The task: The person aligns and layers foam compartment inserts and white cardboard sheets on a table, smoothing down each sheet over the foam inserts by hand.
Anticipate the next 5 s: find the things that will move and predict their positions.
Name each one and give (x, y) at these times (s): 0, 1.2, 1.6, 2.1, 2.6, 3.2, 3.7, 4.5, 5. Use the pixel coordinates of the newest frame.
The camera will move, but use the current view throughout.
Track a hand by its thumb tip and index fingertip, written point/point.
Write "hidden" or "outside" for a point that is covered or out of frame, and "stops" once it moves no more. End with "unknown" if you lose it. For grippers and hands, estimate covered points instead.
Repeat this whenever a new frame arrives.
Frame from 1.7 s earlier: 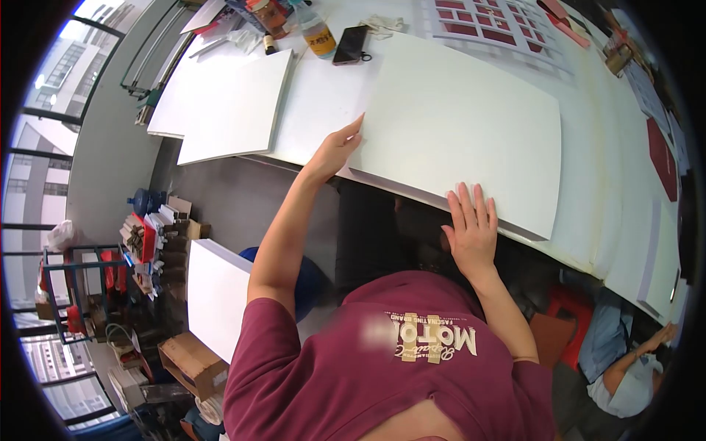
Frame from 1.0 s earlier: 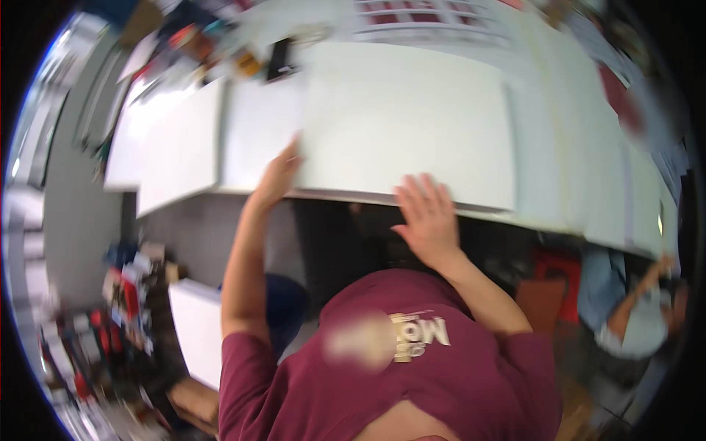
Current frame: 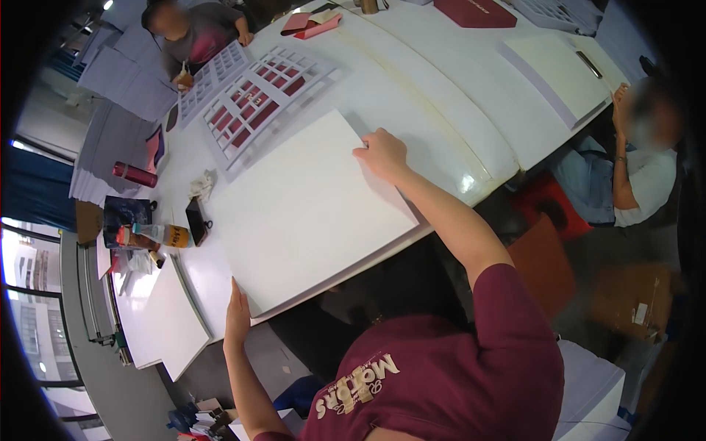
lavender foam compartment insert: (259, 99) (259, 99) (259, 99) (259, 99) (259, 99) (253, 102) (245, 107) (281, 224) (293, 218)
left hand: (243, 294)/(233, 276) (242, 297)/(233, 277) (242, 296)/(229, 280) (241, 297)/(235, 281) (244, 294)/(236, 280) (247, 296)/(238, 281) (242, 296)/(234, 281) (228, 299)/(234, 286) (261, 315)/(243, 304)
right hand: (357, 152)/(367, 147) (233, 216)/(227, 196) (234, 261)/(219, 241) (291, 328)/(263, 302) (350, 162)/(344, 125) (288, 119)/(261, 94) (270, 146)/(250, 115) (332, 279)/(305, 242) (407, 235)/(409, 204)

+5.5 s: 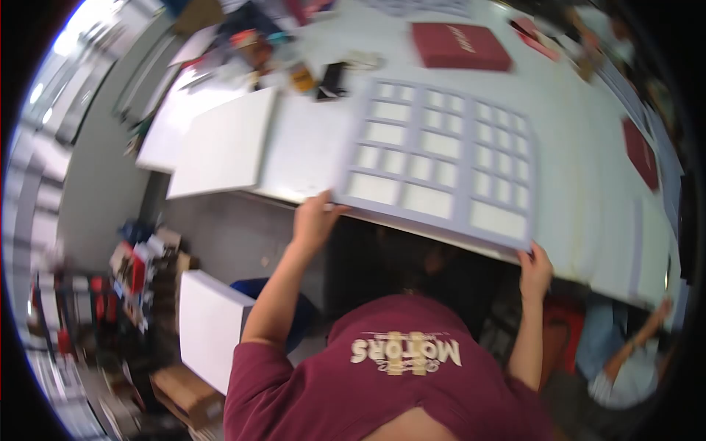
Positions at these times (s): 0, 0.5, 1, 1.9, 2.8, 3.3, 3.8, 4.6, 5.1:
white cardboard sheet: (224, 146) (222, 146) (206, 143) (404, 134) (452, 139) (445, 142) (445, 148) (440, 148) (437, 148)
left hand: (344, 207)/(333, 192) (254, 175)/(239, 178) (222, 188)/(222, 198) (281, 195)/(284, 181) (348, 146)/(350, 139) (349, 149)/(349, 140) (348, 152)/(348, 143) (346, 156)/(344, 133) (345, 158)/(347, 140)
right hand: (520, 251)/(528, 240) (563, 239)/(566, 221) (410, 244)/(404, 227) (519, 226)/(524, 200) (532, 242)/(540, 224) (529, 243)/(538, 226) (486, 264)/(504, 237) (439, 251)/(440, 222) (439, 250)/(439, 222)

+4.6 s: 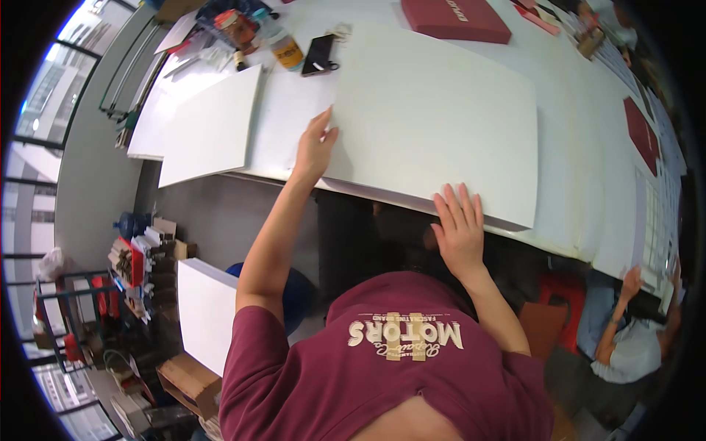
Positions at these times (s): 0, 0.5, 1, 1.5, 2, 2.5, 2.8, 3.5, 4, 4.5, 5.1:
white cardboard sheet: (436, 119) (433, 119) (444, 122) (449, 137) (447, 134) (444, 136) (441, 127) stops
left hand: (337, 130)/(333, 106) (336, 132)/(337, 114) (335, 134)/(338, 116) (338, 134)/(338, 117) (340, 135)/(339, 116) (341, 138)/(340, 116) (340, 138)/(341, 113) (341, 141)/(338, 118) (319, 128)/(331, 121) (336, 133)/(339, 122) (337, 133)/(340, 123)
right hand: (437, 227)/(439, 196) (437, 226)/(437, 196) (437, 229)/(444, 197) (539, 182)/(546, 178) (532, 126)/(533, 136) (526, 100)/(529, 108) (528, 98)/(531, 96) unknown

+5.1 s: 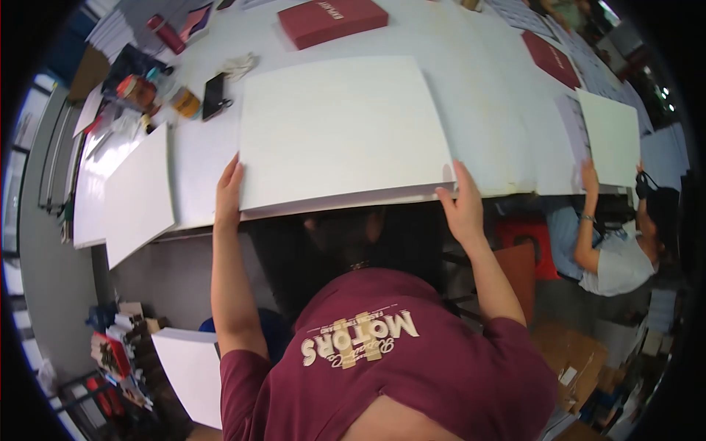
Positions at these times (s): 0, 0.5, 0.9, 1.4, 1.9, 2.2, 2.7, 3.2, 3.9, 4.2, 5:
lavender foam compartment insert: outside outside outside outside outside outside outside outside (329, 20) (336, 22) (328, 45)
left hand: (241, 164)/(243, 155) (237, 163)/(241, 155) (236, 163)/(241, 154) (237, 164)/(241, 155) (236, 164)/(241, 155) (235, 164)/(241, 154) (236, 165)/(240, 155) (237, 165)/(240, 155) (224, 166)/(204, 157) stops
right hand: (437, 189)/(453, 166) (639, 206)/(613, 201) unknown

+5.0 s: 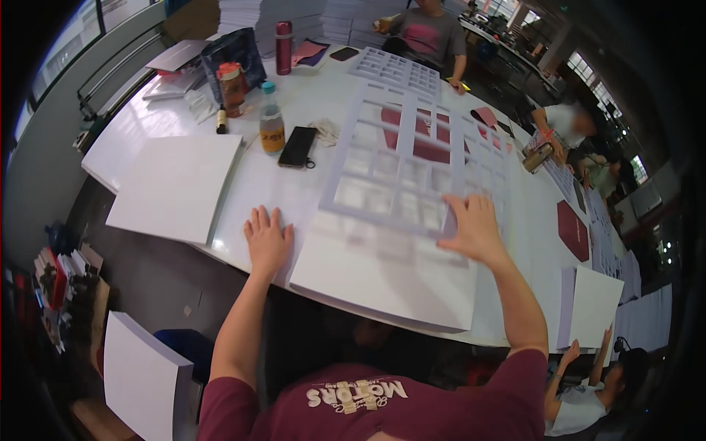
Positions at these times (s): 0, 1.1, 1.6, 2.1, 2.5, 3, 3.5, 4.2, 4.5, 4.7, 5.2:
lavender foam compartment insert: (417, 165) (406, 248) (420, 258) (420, 255) (422, 258) (403, 243) stops
white cardboard sheet: (174, 185) (174, 185) (174, 185) (174, 185) (174, 185) (174, 185) (176, 181) (173, 184) (220, 212) (243, 227) (354, 213)
left hand: (289, 227)/(273, 209) (272, 245)/(274, 236) (301, 284)/(289, 261) (301, 288)/(290, 277) (293, 297)/(284, 276) (237, 235)/(223, 222) (215, 227)/(198, 229) (182, 228)/(177, 241) (258, 296)/(254, 301) (319, 336)/(310, 325) (221, 268)/(213, 251)
right hand: (443, 244)/(447, 200) (410, 317)/(426, 280) (464, 335)/(475, 319) (463, 332)/(466, 330) (461, 332)/(469, 336) (492, 297)/(496, 293) (477, 299)/(486, 292) (511, 284)/(505, 278) (344, 303)/(326, 270) (303, 296)/(303, 264) (457, 300)/(457, 279)

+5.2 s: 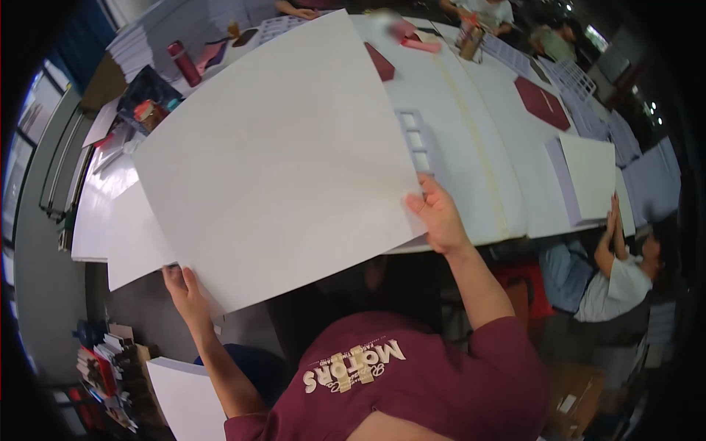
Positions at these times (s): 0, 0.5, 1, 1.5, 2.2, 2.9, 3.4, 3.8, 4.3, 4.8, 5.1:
white cardboard sheet: (281, 165) (347, 161) (359, 168) (359, 170) (350, 172) (335, 175) (340, 174) (356, 179) (352, 172) (358, 176) (351, 181)
left hand: (188, 268)/(180, 259) (244, 211)/(241, 198) (255, 204)/(252, 194) (256, 202)/(255, 191) (259, 205)/(256, 193) (254, 213)/(248, 193) (253, 219)/(249, 198) (252, 211)/(250, 192) (253, 214)/(250, 195) (253, 213)/(250, 194) (254, 219)/(245, 195)
right hand: (405, 199)/(397, 179) (451, 205)/(453, 185) (451, 217)/(454, 195) (451, 219)/(453, 196) (398, 263)/(403, 227) (397, 258)/(394, 230) (397, 262)/(393, 231) (398, 263)/(405, 226) (425, 214)/(442, 188) (403, 132)/(421, 121) (406, 124)/(418, 109)

